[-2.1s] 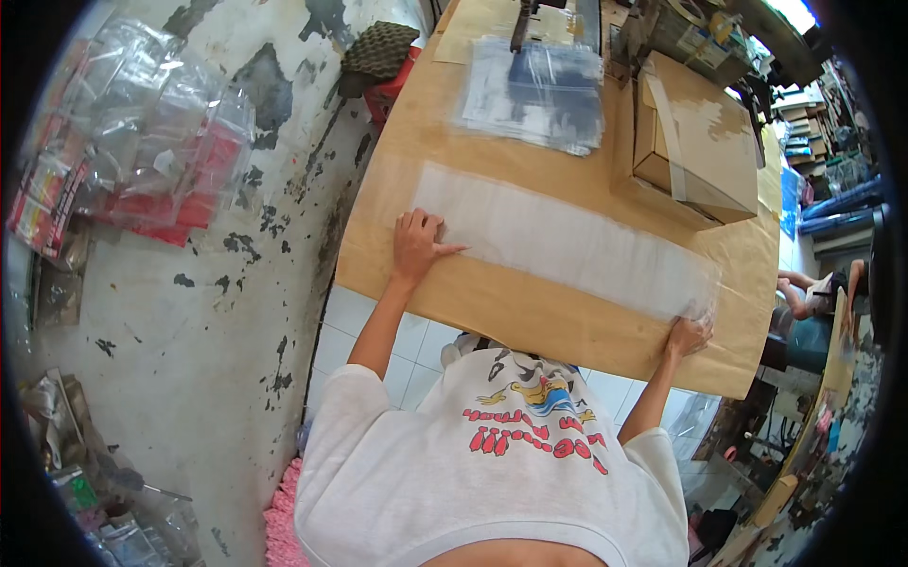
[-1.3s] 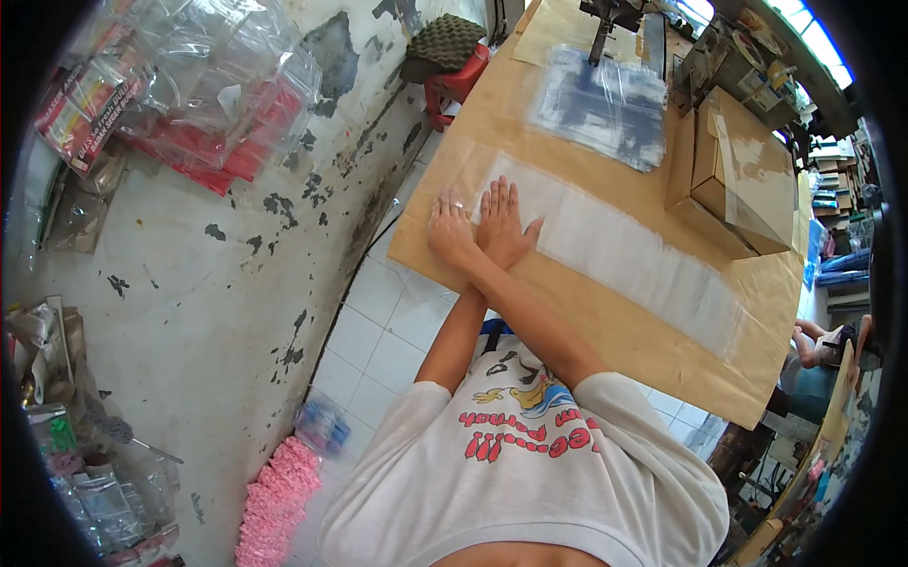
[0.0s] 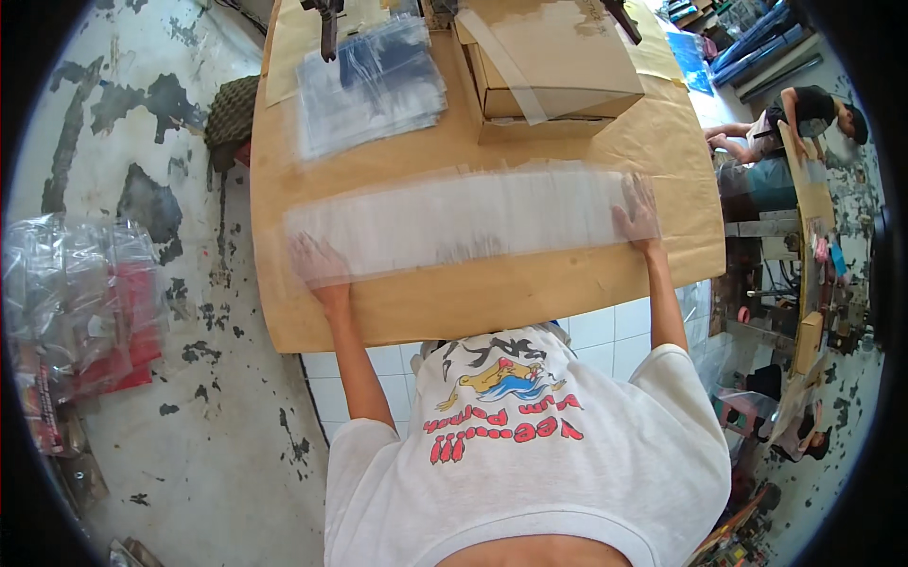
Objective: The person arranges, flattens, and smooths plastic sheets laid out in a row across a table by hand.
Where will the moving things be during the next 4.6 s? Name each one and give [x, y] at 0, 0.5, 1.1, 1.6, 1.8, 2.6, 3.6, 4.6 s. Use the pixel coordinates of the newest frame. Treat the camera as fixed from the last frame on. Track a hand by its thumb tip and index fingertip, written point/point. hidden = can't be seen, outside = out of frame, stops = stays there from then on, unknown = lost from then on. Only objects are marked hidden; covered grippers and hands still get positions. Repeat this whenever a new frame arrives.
long clear plastic sheet: [475, 217] [470, 218] [456, 214] hidden hidden hidden hidden hidden
long clear plastic sheet: hidden hidden hidden [300, 236] [342, 220] [468, 216] [458, 217] hidden
left hand: [324, 242]/[298, 236] [370, 266]/[347, 240] [369, 232]/[337, 209] [364, 234]/[328, 218] [365, 236]/[330, 217] [347, 258]/[329, 233] [367, 238]/[340, 214] [361, 239]/[330, 219]
right hand: [617, 206]/[627, 178] [625, 205]/[631, 178] [305, 316]/[295, 301] [302, 245]/[305, 211] [370, 189]/[386, 149] [623, 193]/[635, 167] [344, 302]/[325, 297] [587, 171]/[607, 139]

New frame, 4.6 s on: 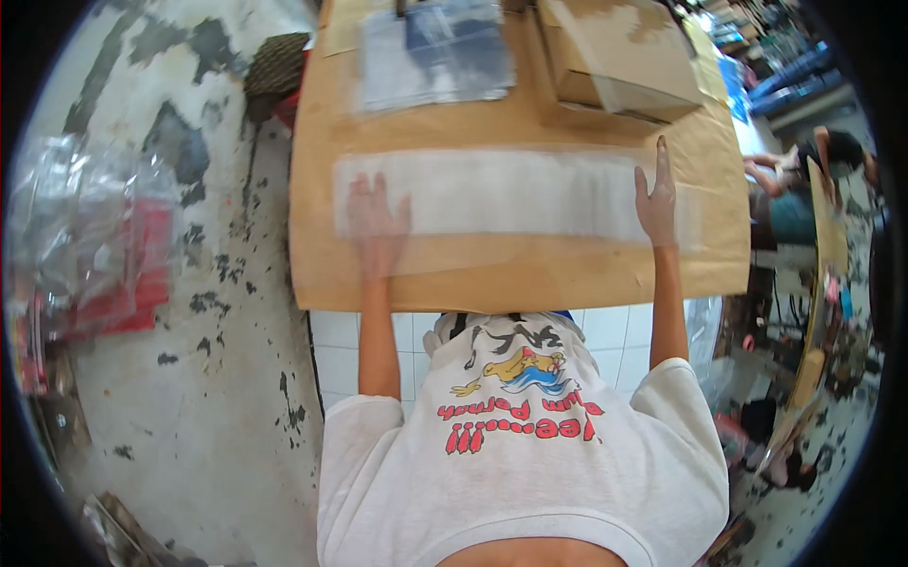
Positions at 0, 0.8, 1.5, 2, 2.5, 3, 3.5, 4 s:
long clear plastic sheet: [504, 206] [523, 205] [515, 188] [521, 190] hidden hidden hidden hidden
long clear plastic sheet: hidden hidden hidden hidden [340, 187] [506, 200] [532, 190] [569, 183]
left hand: [404, 199]/[375, 174] [397, 251]/[384, 223] [421, 208]/[392, 180] [428, 195]/[393, 171] [426, 196]/[368, 179] [411, 196]/[366, 187] [385, 190]/[347, 184] [375, 196]/[335, 195]
right hand: [639, 167]/[661, 140] [665, 209]/[681, 186] [660, 233]/[660, 224] [322, 262]/[310, 243] [332, 195]/[343, 154] [650, 147]/[661, 119] [626, 199]/[626, 190] [744, 184]/[729, 159]

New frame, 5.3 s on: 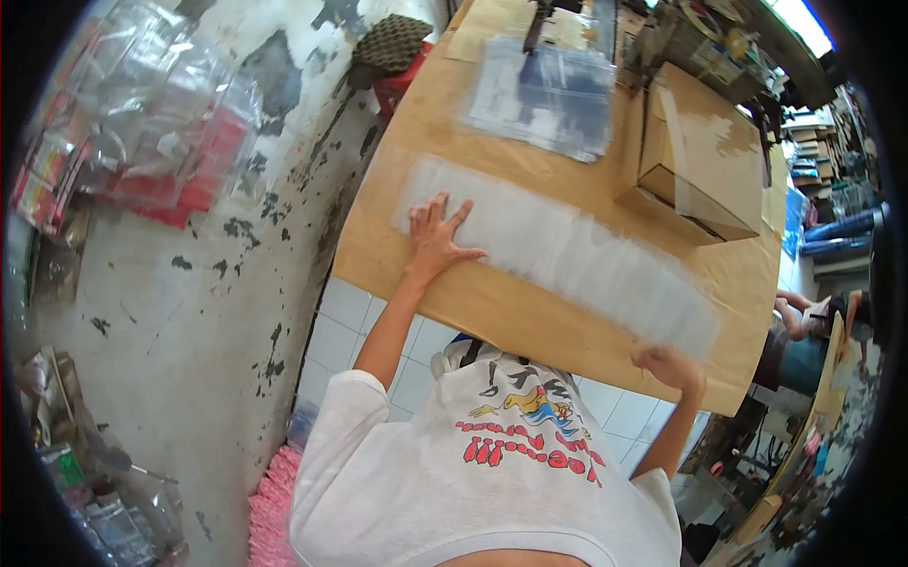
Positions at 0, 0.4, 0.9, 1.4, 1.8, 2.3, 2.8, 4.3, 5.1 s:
long clear plastic sheet: hidden hidden [422, 158] [583, 243] [580, 259] [578, 255] [562, 255] hidden hidden
long clear plastic sheet: hidden hidden hidden hidden hidden hidden hidden [428, 165] [576, 256]
left hand: [481, 253]/[464, 202] [480, 211]/[462, 182] [476, 205]/[452, 175] [463, 201]/[438, 172] [448, 196]/[429, 168] [440, 191]/[431, 176] [446, 269]/[439, 240] [502, 222]/[483, 183] [491, 216]/[474, 181]
right hand: [638, 353]/[638, 344] [372, 257]/[372, 236] [420, 158]/[445, 131] [752, 312]/[772, 314] [731, 317]/[743, 302] [684, 318]/[698, 299] [679, 331]/[698, 303] [400, 172]/[418, 141] [721, 329]/[746, 344]

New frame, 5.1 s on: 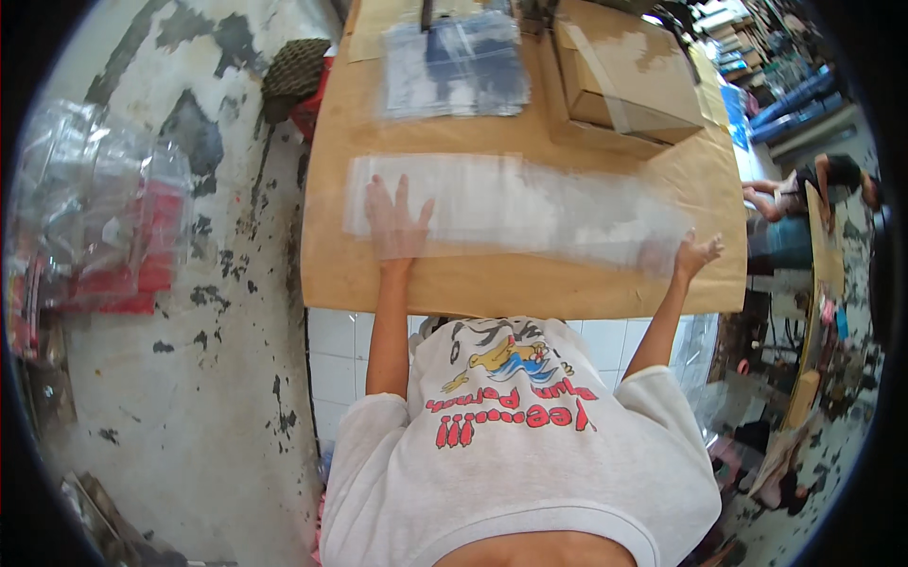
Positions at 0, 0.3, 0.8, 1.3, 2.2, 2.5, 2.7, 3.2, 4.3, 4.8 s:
long clear plastic sheet: hidden hidden hidden hidden hidden hidden hidden [331, 196] [518, 205] [511, 203]
left hand: [430, 204]/[402, 177] [423, 208]/[398, 180] [417, 205]/[389, 181] [412, 205]/[378, 183] [455, 252]/[439, 198] [457, 246]/[447, 192] [454, 223]/[449, 186] [443, 193]/[416, 166] [385, 208]/[380, 185] [444, 216]/[416, 172]
right hand: [690, 229]/[720, 233] [652, 205]/[678, 188] [704, 227]/[703, 232] [679, 258]/[681, 253] [683, 252]/[688, 245] [633, 229]/[634, 207] [390, 282]/[364, 273] [338, 214]/[336, 184] [658, 227]/[678, 217] [663, 229]/[676, 215]

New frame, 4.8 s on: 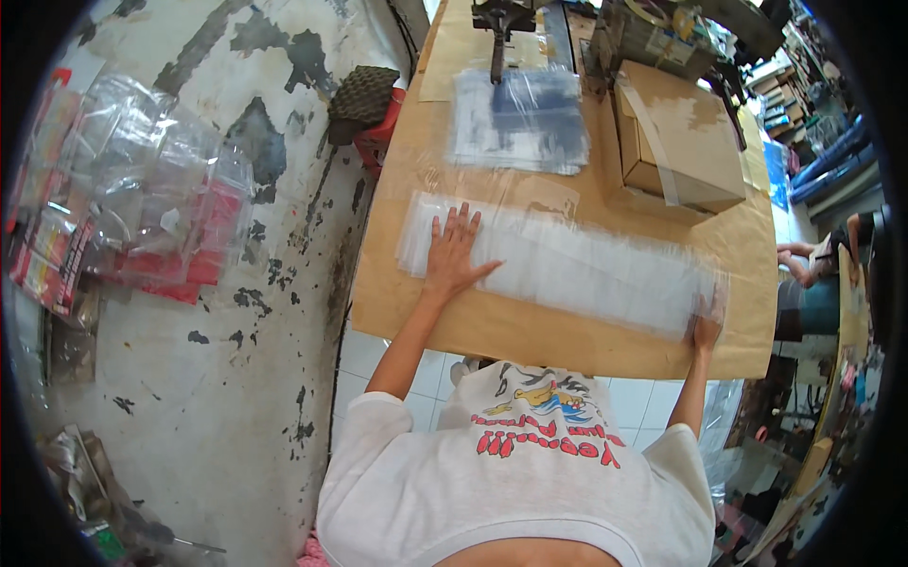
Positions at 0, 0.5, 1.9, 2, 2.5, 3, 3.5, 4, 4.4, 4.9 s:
long clear plastic sheet: [565, 258] [564, 258] [527, 244] [529, 248] [570, 268] [571, 266] [570, 262] [562, 262] [562, 262] hidden
left hand: [501, 263]/[482, 218] [488, 244]/[467, 220] [485, 248]/[484, 222] [483, 249]/[479, 223] [476, 245]/[465, 238] [474, 266]/[456, 242] [491, 264]/[472, 242] [487, 243]/[470, 221] [489, 236]/[463, 207] [483, 236]/[451, 209]
right hand: [702, 298]/[716, 285] [690, 326]/[693, 322] [437, 243]/[431, 236] [446, 252]/[436, 243] [687, 309]/[713, 310] [708, 278]/[734, 283] [711, 273]/[736, 275] [436, 300]/[422, 291] [381, 248]/[383, 225] [377, 278]/[377, 252]

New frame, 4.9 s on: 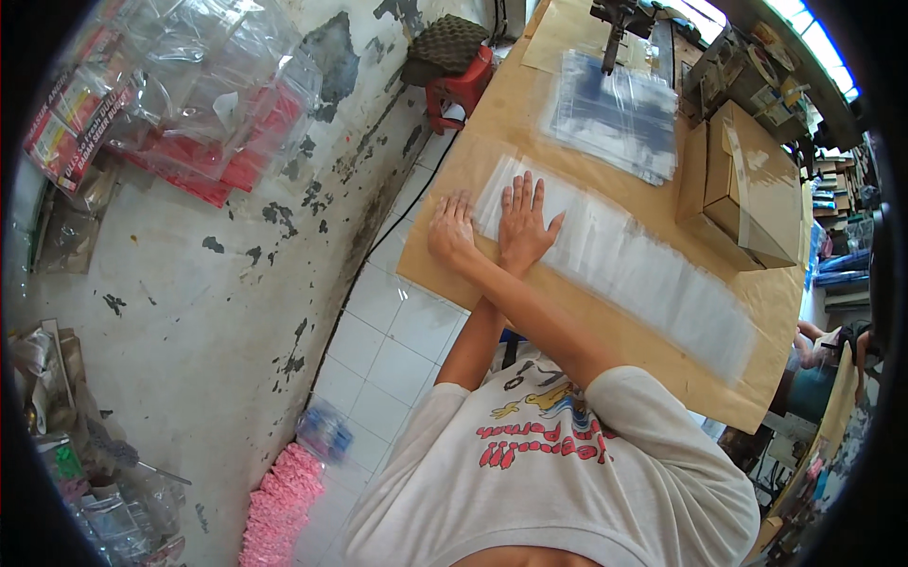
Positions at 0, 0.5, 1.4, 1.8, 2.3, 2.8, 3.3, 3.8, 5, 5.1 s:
long clear plastic sheet: [443, 234] [535, 178] [632, 270] [625, 275] [630, 278] [634, 271] stops
left hand: [562, 215]/[538, 179] [559, 218]/[540, 180] [536, 207]/[528, 184] [530, 199]/[520, 180] [533, 287]/[543, 266] [685, 361]/[704, 334] [693, 352]/[700, 325] [682, 356]/[690, 328] [553, 219]/[552, 195] [544, 211]/[544, 195]
right hand: [437, 223]/[445, 197] [561, 181]/[591, 158] [743, 340]/[762, 350] [750, 364]/[753, 365] [739, 363]/[748, 353] [738, 382]/[748, 363] [708, 289]/[711, 278] [589, 211]/[598, 188] [503, 216]/[508, 197] [455, 240]/[457, 211]

